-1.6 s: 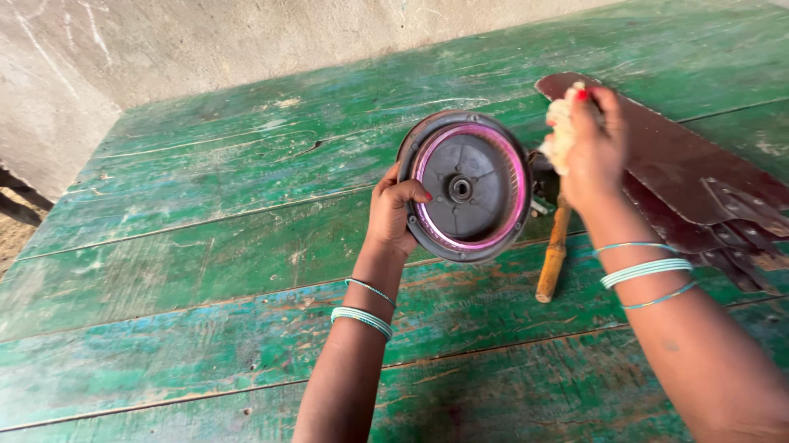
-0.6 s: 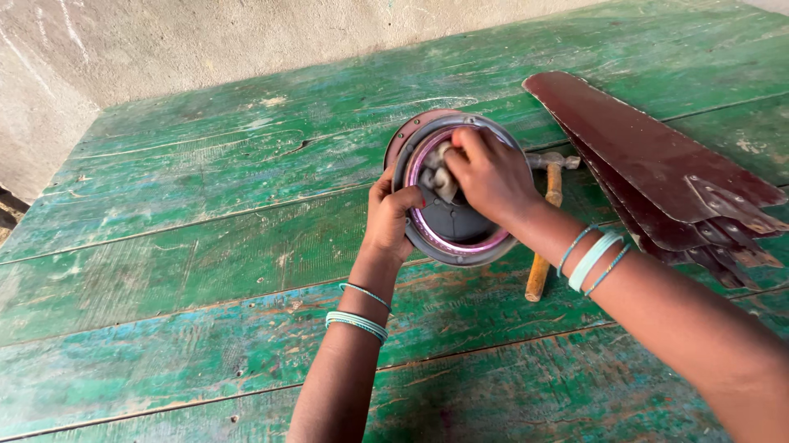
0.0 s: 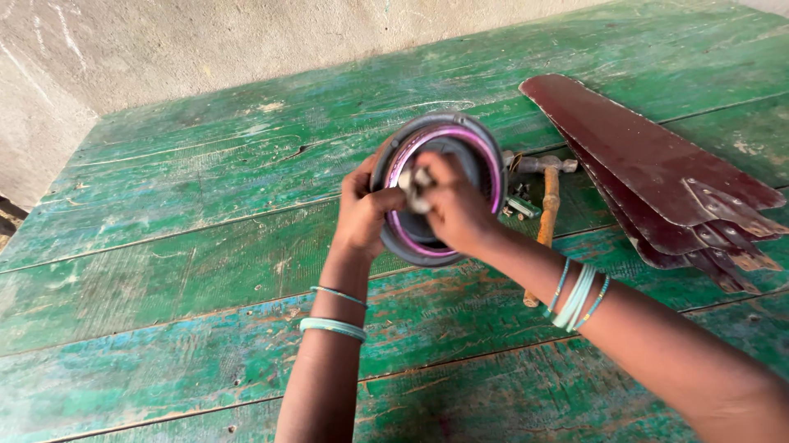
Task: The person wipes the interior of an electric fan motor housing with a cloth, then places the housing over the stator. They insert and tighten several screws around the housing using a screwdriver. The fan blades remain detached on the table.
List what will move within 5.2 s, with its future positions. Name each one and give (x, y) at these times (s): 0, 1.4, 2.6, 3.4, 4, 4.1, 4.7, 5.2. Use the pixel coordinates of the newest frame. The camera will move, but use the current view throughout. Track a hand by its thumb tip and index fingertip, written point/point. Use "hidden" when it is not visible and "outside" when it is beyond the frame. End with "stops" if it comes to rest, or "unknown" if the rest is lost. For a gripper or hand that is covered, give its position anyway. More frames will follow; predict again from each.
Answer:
round grey motor cover with pink ring: (441, 188) (430, 199) (443, 197) (455, 181) (328, 203) (329, 211) (338, 221) (334, 221)
crumpled cream cloth: (417, 190) (452, 203) hidden (498, 241) (497, 235) (498, 233) (509, 220) (469, 194)
left hand: (397, 200)/(403, 143) (407, 196)/(401, 152) (421, 199)/(417, 151) (420, 210)/(432, 176) (304, 221)/(290, 216) (308, 227)/(293, 225) (317, 230)/(281, 236) (414, 174)/(370, 143)
right hand: (428, 209)/(416, 197) (455, 204)/(461, 182) (431, 224)/(439, 221) (497, 227)/(489, 225) (502, 224)/(492, 223) (503, 224)/(490, 222) (525, 211)/(506, 204) (486, 195)/(472, 185)

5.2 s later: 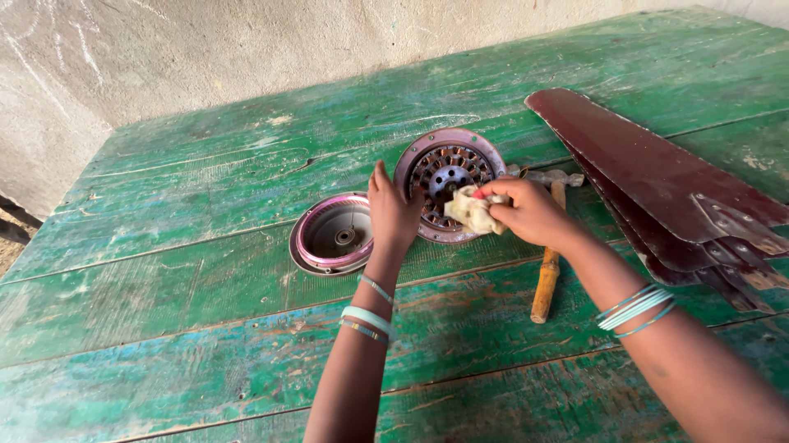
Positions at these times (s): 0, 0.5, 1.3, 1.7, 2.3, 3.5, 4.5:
crumpled cream cloth: (475, 210) (416, 145) (527, 121) (599, 166) (586, 249) (589, 240) (589, 240)
left hand: (419, 188)/(375, 157) (431, 195)/(396, 173) (424, 188)/(393, 171) (422, 191)/(386, 172) (419, 213)/(384, 187) (392, 220)/(382, 205) (387, 277)/(387, 250)
right hand: (492, 210)/(478, 200) (426, 147)/(422, 140) (554, 123)/(549, 112) (622, 142)/(622, 143) (585, 234)/(573, 220) (463, 185)/(477, 158) (463, 194)/(493, 158)

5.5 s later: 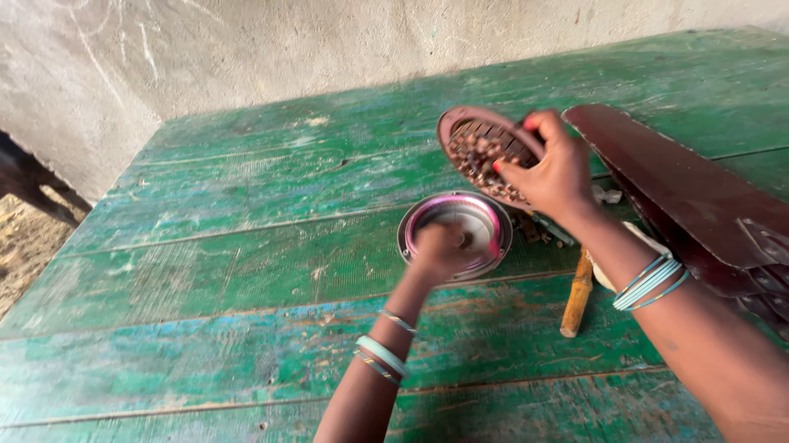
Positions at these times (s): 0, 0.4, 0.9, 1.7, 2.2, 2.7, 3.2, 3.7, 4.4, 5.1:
maroon motor housing with stator and shaft: (493, 156) (455, 194) (453, 197) (462, 199) (457, 201) (456, 208) (446, 213) (447, 220) stops
left hand: (488, 256)/(465, 242) (414, 169)/(429, 167) (401, 184)/(415, 169) (405, 183)/(430, 174) (400, 219)/(400, 215) (403, 218)/(400, 227) (400, 216)/(400, 218) stops
right hand: (497, 162)/(526, 128) (459, 212)/(456, 202) (468, 131)/(456, 125) (474, 123)/(478, 155) (473, 129)/(472, 156) (463, 135)/(461, 159) (446, 149)/(450, 172) (447, 153)/(451, 176) (454, 153)/(456, 175) (448, 159)/(448, 179)

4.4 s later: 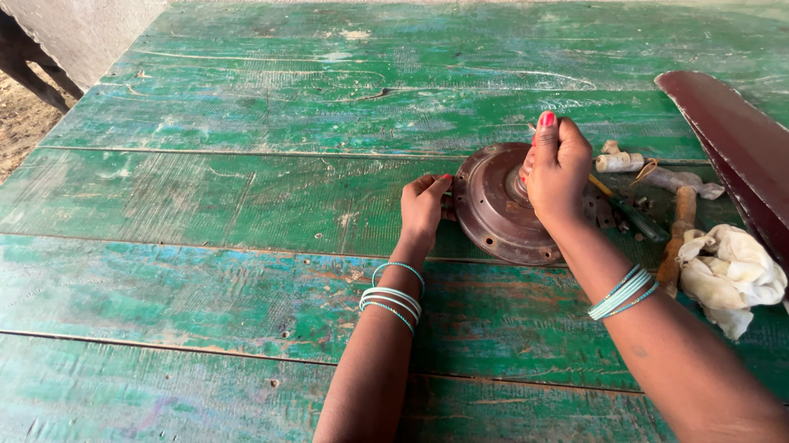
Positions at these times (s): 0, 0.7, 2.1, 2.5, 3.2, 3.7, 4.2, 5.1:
maroon motor housing with stator and shaft: (520, 203) (521, 204) (528, 205) (531, 205) stops
left hand: (446, 174)/(455, 181) (451, 178)/(454, 183) (456, 177)/(456, 183) (459, 176)/(453, 181) (463, 173)/(456, 171) (462, 175)/(457, 172) (458, 177)/(442, 167) (464, 175)/(458, 177)
right hand: (547, 116)/(539, 144) (542, 123)/(531, 149) (539, 133)/(536, 162) (543, 128)/(541, 156) (545, 137)/(536, 160) (553, 126)/(547, 153) (624, 99)/(577, 103) (554, 176)/(533, 151)

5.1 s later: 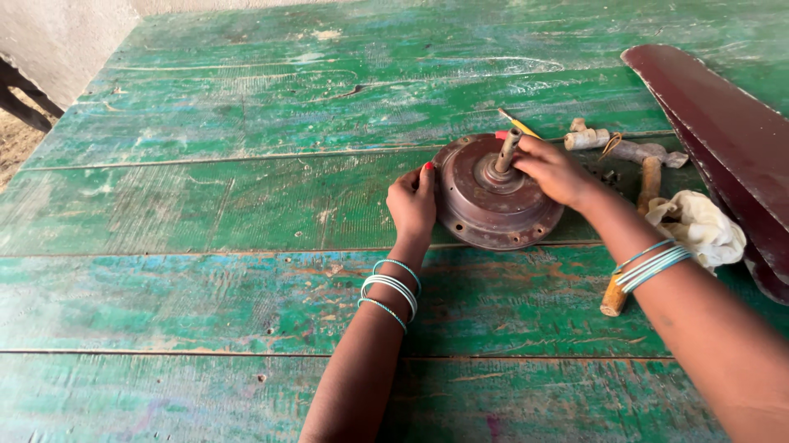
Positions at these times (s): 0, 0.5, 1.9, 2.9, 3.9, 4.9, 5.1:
maroon motor housing with stator and shaft: (497, 192) (491, 195) (498, 193) (504, 193) (484, 196) (477, 190) (476, 190)
left hand: (429, 165)/(425, 167) (420, 165)/(431, 168) (425, 167)/(433, 160) (433, 170)/(431, 161) (417, 164)/(421, 161) (417, 168)/(408, 150) (417, 169)/(408, 150)
right hand: (511, 159)/(491, 137) (501, 102)/(505, 141) (492, 121)/(496, 152) (544, 149)/(550, 184) (530, 155)/(545, 176) (528, 158)/(530, 156) (529, 155)/(530, 155)

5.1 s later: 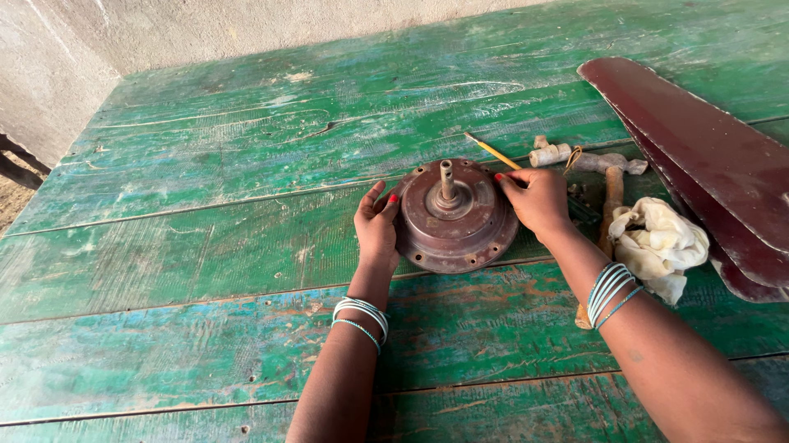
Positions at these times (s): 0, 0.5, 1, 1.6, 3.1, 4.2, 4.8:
left hand: (393, 200)/(384, 182) (403, 198)/(401, 175) (448, 181)/(449, 184) (431, 183)/(422, 167) (398, 198)/(403, 184) (386, 192)/(405, 177) (379, 187)/(401, 175)
right hand: (500, 178)/(503, 176) (499, 175)/(504, 173) (536, 149)/(528, 159) (529, 153)/(527, 157) (470, 173)/(460, 156) (426, 170)/(449, 177) (434, 180)/(447, 179)

